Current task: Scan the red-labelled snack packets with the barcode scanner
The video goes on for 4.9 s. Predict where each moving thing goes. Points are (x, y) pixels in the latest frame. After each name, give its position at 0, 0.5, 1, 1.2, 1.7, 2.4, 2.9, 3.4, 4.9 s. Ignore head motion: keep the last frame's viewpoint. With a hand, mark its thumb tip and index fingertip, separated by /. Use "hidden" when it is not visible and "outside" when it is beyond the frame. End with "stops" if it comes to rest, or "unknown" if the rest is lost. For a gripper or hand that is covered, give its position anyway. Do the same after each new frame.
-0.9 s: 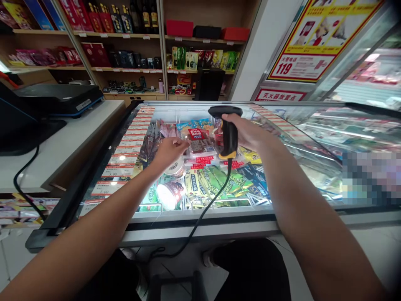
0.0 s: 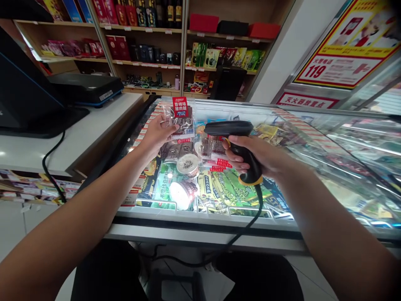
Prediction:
black and yellow barcode scanner: (241, 149) (239, 150) (250, 135) (251, 135) (246, 140) (231, 151) (236, 145) (233, 162) (247, 145)
red-labelled snack packet: (181, 118) (180, 119) (148, 138) (147, 139) (142, 144) stops
red-labelled snack packet: hidden hidden (223, 143) (223, 143) (220, 147) (210, 147) (185, 128) (176, 118) hidden
left hand: (181, 127)/(175, 121) (179, 127)/(175, 121) (150, 135)/(138, 123) (175, 137)/(169, 131) (210, 150)/(206, 144) (205, 145)/(199, 138) (175, 120)/(177, 120) (163, 108)/(167, 110) (182, 129)/(180, 128)
right hand: (226, 138)/(230, 151) (226, 139)/(229, 150) (242, 121)/(239, 132) (243, 121)/(239, 131) (236, 123)/(232, 134) (220, 134)/(217, 140) (225, 132)/(225, 142) (216, 142)/(218, 160) (233, 127)/(232, 141)

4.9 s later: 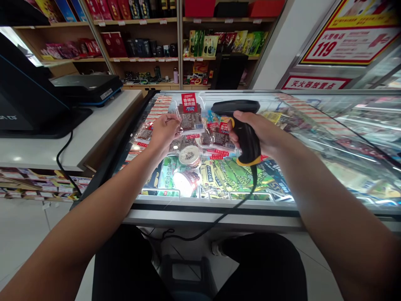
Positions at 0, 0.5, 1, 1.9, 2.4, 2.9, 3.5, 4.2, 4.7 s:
black and yellow barcode scanner: (244, 130) (238, 139) (244, 131) (240, 137) (236, 144) (244, 126) (242, 130) (239, 135) (240, 130)
red-labelled snack packet: (190, 114) (183, 111) (152, 131) (144, 130) hidden hidden hidden hidden hidden
red-labelled snack packet: hidden hidden hidden (184, 118) (178, 114) (180, 140) (181, 139) (169, 134) (168, 136)
left hand: (182, 120)/(179, 120) (176, 116)/(174, 116) (147, 127)/(141, 119) (175, 109)/(175, 113) (167, 105)/(168, 111) (175, 124)/(169, 114) (190, 145)/(177, 122) (187, 140)/(178, 129) (212, 143)/(206, 140)
right hand: (230, 113)/(230, 128) (220, 124)/(227, 138) (230, 121)/(233, 123) (226, 128)/(229, 134) (221, 136)/(227, 145) (235, 116)/(234, 121) unknown

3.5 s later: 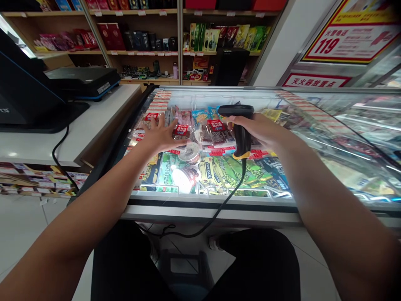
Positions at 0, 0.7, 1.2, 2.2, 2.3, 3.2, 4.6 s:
black and yellow barcode scanner: (242, 126) (239, 131) (240, 126) (233, 138) (238, 132) (234, 135) (238, 136)
red-labelled snack packet: (180, 135) (168, 130) (167, 132) hidden hidden hidden hidden
red-labelled snack packet: (219, 132) (219, 132) (216, 133) (178, 118) (171, 119) (168, 131) hidden
red-labelled snack packet: hidden hidden hidden (213, 134) (213, 134) (216, 134) (188, 108)
left hand: (189, 141)/(177, 118) (186, 136)/(177, 125) (211, 139)/(205, 136) (171, 116)/(171, 108) (167, 118)/(166, 105) (209, 138)/(209, 134) (181, 119)/(181, 108)

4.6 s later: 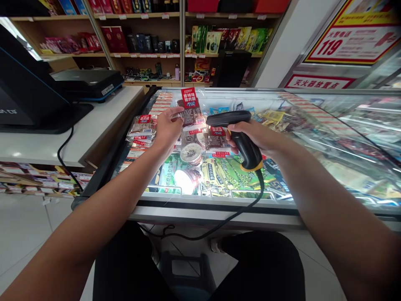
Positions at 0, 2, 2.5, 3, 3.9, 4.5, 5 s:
black and yellow barcode scanner: (241, 138) (263, 124) (247, 121) (240, 140) (245, 129) (247, 130) (246, 135)
red-labelled snack packet: (191, 110) (180, 126) hidden hidden (174, 128) stops
red-labelled snack packet: hidden (243, 134) (200, 114) (186, 108) (154, 105) (144, 127) (146, 127)
left hand: (183, 120)/(184, 109) (197, 139)/(195, 135) (197, 119)/(198, 116) (183, 110)/(189, 105) (149, 100)/(144, 94) (145, 124)/(133, 120) (156, 124)/(141, 120)
right hand: (224, 128)/(230, 135) (254, 115)/(252, 118) (237, 112)/(237, 118) (224, 132)/(230, 137) (232, 122)/(235, 123) (235, 125)/(237, 129) (231, 131)/(233, 135)

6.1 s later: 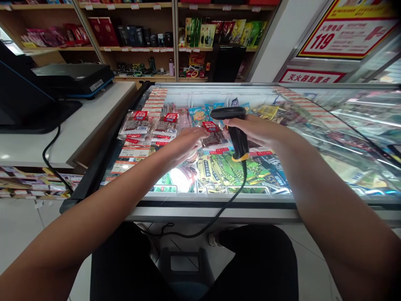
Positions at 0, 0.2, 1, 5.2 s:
black and yellow barcode scanner: (236, 132) (236, 133) (246, 132) (241, 128)
red-labelled snack packet: (213, 135) (212, 134) (189, 114) hidden
left hand: (210, 134)/(209, 132) (210, 137)/(211, 134) (186, 123)/(187, 113) (225, 153)/(222, 143)
right hand: (221, 122)/(223, 129) (220, 123)/(221, 129) (229, 125)/(234, 135) (227, 119)/(231, 120)

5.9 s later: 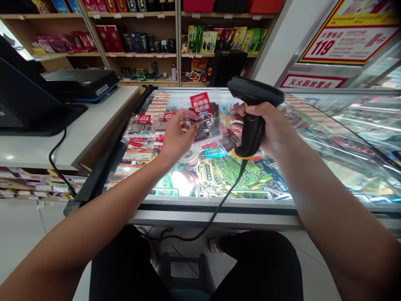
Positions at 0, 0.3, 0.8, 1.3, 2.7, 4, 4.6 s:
black and yellow barcode scanner: (253, 117) (238, 135) (237, 136) (241, 134) (247, 121) (256, 119) (255, 132)
red-labelled snack packet: (204, 118) (182, 101) (174, 99) (140, 123) stops
red-labelled snack packet: hidden hidden hidden hidden (214, 128) (168, 108) (168, 123)
left hand: (200, 124)/(199, 121) (178, 111)/(178, 106) (168, 104)/(167, 99) (142, 122)/(137, 120) (208, 132)/(203, 124) (162, 109)/(153, 90) (209, 149)/(212, 147)
right hand: (240, 110)/(237, 115) (221, 135)/(229, 137) (217, 137)/(225, 136) (219, 133)/(230, 137) (234, 114)/(228, 113) (246, 115)/(242, 124) (242, 124)/(239, 129)

